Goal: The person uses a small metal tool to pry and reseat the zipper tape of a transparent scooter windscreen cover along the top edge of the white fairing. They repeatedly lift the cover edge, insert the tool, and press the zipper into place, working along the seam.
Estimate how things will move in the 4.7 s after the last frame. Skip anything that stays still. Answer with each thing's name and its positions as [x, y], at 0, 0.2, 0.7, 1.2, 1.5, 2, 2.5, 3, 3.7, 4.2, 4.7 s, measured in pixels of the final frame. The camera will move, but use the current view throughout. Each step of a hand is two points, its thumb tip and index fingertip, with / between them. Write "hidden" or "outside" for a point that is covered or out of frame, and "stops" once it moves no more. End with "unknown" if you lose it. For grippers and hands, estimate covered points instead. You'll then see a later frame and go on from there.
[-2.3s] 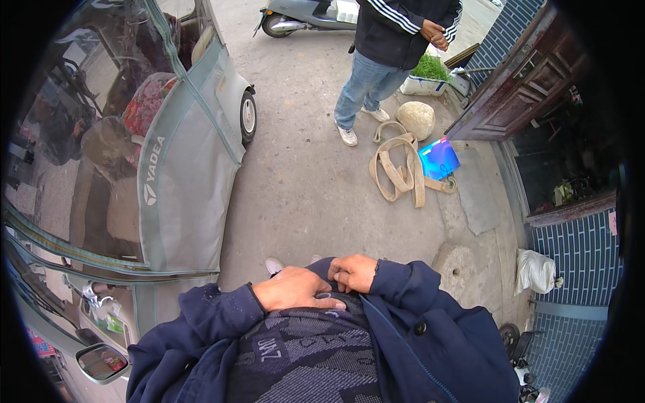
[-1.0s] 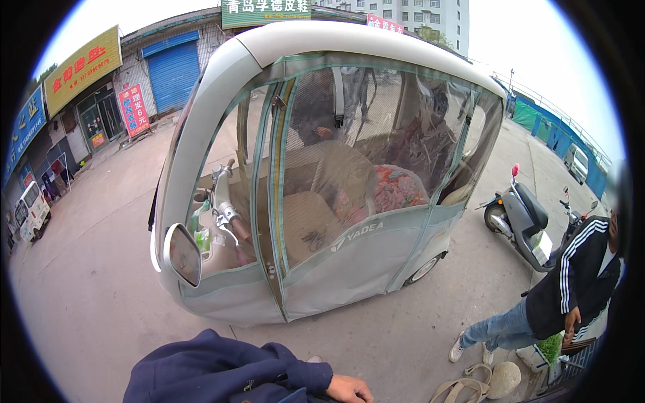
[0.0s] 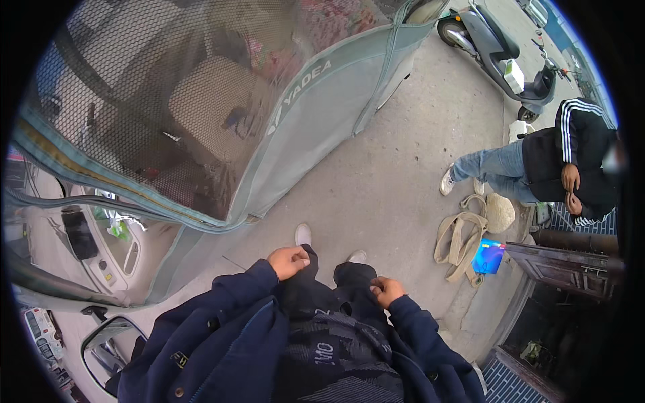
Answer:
small metal stitching awl: hidden hidden hidden hidden hidden hidden hidden [247, 256] [367, 250] [355, 359] [345, 329]
transparent zippered scooter cover: [217, 111] [217, 111] [233, 86] [229, 100] [215, 115] [237, 95] [225, 98] [240, 74] [242, 73] [242, 97] [250, 81]
left hand: [307, 263]/[306, 261] [295, 273]/[294, 271] [213, 199]/[202, 193] [189, 198]/[194, 193] [257, 187]/[258, 184] [255, 95]/[252, 94] [211, 145]/[210, 145] [241, 251]/[245, 249] [204, 173]/[211, 171] [211, 119]/[203, 115] [211, 128]/[204, 128]
right hand: [371, 288]/[373, 283] [366, 305]/[368, 302] [396, 285]/[392, 285] [384, 295]/[381, 294] [367, 298]/[364, 297] [339, 338]/[337, 336] [357, 318]/[354, 315] [362, 273]/[355, 259] [362, 260]/[357, 266] [347, 367]/[343, 361] [339, 340]/[342, 330]

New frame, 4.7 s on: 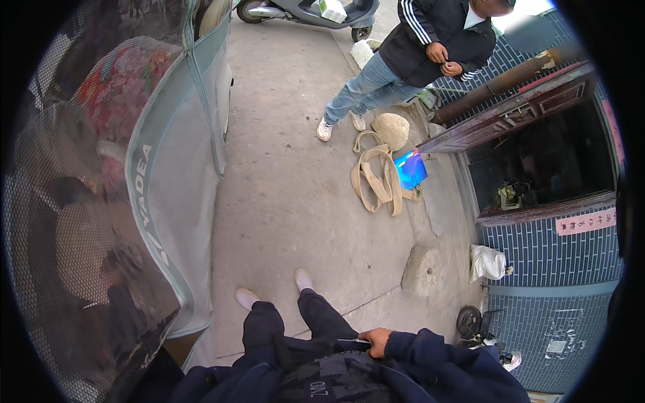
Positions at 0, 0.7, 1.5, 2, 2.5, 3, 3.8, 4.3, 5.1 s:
small metal stitching awl: [358, 342] [347, 313] [252, 325] [285, 276] [335, 230] [359, 191] [337, 144] [343, 137] [320, 175]
black thread spool: hidden hidden [251, 367] [222, 345] [263, 341] [262, 351] [258, 358] [253, 352] [312, 338]
transparent zippered scooter cover: [106, 201] [98, 203] [82, 214] stops
left hand: [111, 276]/[106, 280] [145, 309]/[145, 314] [238, 367]/[244, 360] [203, 334]/[207, 325] [271, 335]/[259, 313] [275, 346]/[262, 329] [248, 363]/[252, 344] [221, 352]/[233, 345] [294, 305]/[254, 292]
right hand: [363, 353]/[357, 344] [330, 313]/[346, 327] [248, 334]/[247, 335] [276, 298]/[278, 310] [311, 240]/[305, 263] [334, 191]/[323, 210] [308, 154]/[309, 175] [318, 146]/[319, 167] [301, 204]/[303, 223]

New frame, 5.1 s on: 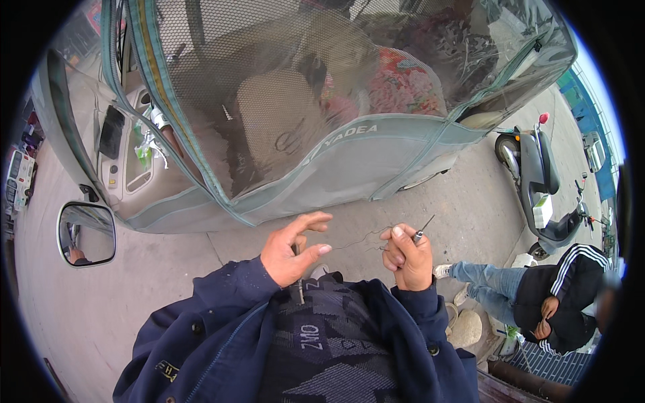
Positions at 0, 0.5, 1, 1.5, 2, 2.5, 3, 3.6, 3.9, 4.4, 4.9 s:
small metal stitching awl: [418, 235] [385, 243] [376, 225] [391, 227] [356, 242] [359, 240] [372, 236] [351, 254] [355, 252] [383, 239] [343, 257]
black thread spool: [297, 274] [289, 273] [245, 249] [226, 259] [295, 292] [279, 288] [292, 290] stops
left hand: [325, 252]/[326, 222] [304, 228]/[313, 232] [239, 196]/[253, 210] [221, 208]/[228, 215] [322, 254]/[325, 238] [303, 257]/[303, 255] [314, 259]/[314, 252] [312, 258]/[310, 251] [316, 261]/[313, 253] [312, 254]/[309, 251] [314, 260]/[310, 254]
right hand: [396, 231]/[384, 239] [358, 241]/[354, 246] [353, 226]/[346, 231] [364, 229]/[360, 234] [329, 246]/[331, 252] [336, 239]/[334, 244] [365, 235]/[360, 248] [326, 260]/[327, 249] [328, 258]/[332, 253] [355, 234]/[355, 231] [324, 257]/[328, 254]

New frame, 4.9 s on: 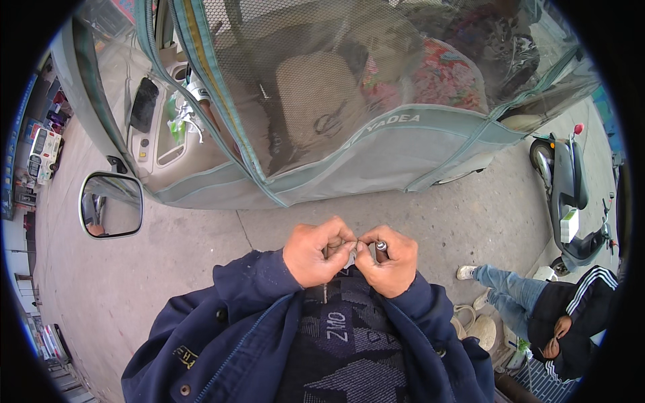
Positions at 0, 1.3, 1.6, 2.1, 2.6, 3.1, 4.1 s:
small metal stitching awl: [381, 247] [380, 238] [381, 237] [406, 223] [377, 242] [406, 225] [394, 241]
left hand: [351, 247]/[348, 241] [345, 244]/[343, 239] [349, 244]/[345, 241] [342, 237]/[343, 238] [344, 240]/[345, 240] stops
right hand: [361, 245]/[366, 242] [365, 237]/[365, 236] [369, 233]/[370, 230] [391, 220]/[392, 215] [357, 242]/[358, 230] [377, 228]/[377, 226] [360, 242]/[358, 236]

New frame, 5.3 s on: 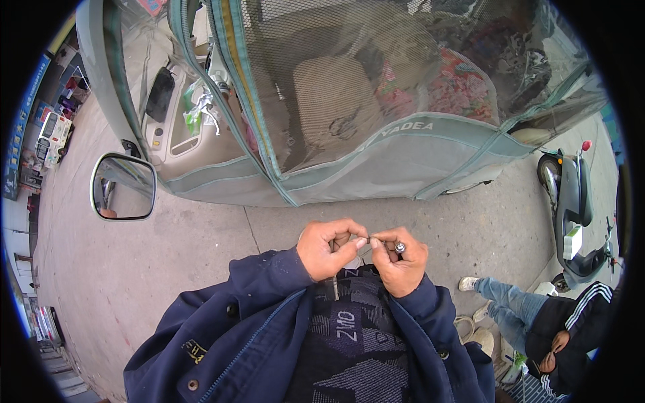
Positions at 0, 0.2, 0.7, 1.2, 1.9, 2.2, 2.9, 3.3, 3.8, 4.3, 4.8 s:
small metal stitching awl: [400, 248] [397, 252] [426, 232] [402, 233] [411, 224] [398, 202] outside hidden hidden hidden hidden
black thread spool: [335, 274] [339, 273] [329, 266] [342, 265] [325, 212] [339, 205] [237, 37] hidden hidden hidden hidden
transparent zippered scooter cover: [371, 89] [371, 89] [371, 89] [371, 89] [371, 89] [371, 89] [381, 42] [383, 27] [387, 23] [373, 19] [365, 24]
left hand: [358, 242]/[362, 235] [356, 239]/[362, 237] [352, 230]/[354, 226] [374, 240]/[378, 208] [347, 212]/[353, 193] [363, 208]/[363, 207] [249, 15]/[252, 14] outside unknown
right hand: [374, 243]/[377, 240] [372, 244]/[374, 242] [399, 226]/[398, 230] [380, 228]/[381, 223] [383, 218]/[382, 212] [366, 202]/[371, 195] outside unknown

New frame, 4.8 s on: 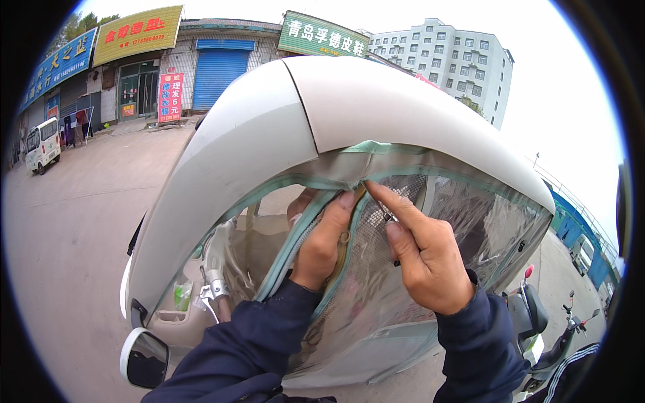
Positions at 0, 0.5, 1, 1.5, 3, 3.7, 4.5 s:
small metal stitching awl: [388, 216] [386, 217] [387, 214] [395, 204] hidden hidden hidden
transparent zippered scooter cover: [368, 290] [368, 291] [366, 286] [377, 285] [392, 288] [410, 286] [404, 286]
left hand: [348, 197]/[354, 183] [346, 197]/[352, 179] [343, 197]/[347, 177] [354, 195]/[350, 169] [359, 193]/[360, 183] [384, 202]/[381, 182] [366, 193]/[364, 180]
right hand: [396, 225]/[376, 182] [393, 231]/[375, 187] [395, 222]/[371, 182] [404, 208]/[376, 182] [406, 201]/[387, 179] [394, 182]/[383, 161] [390, 184]/[384, 173]

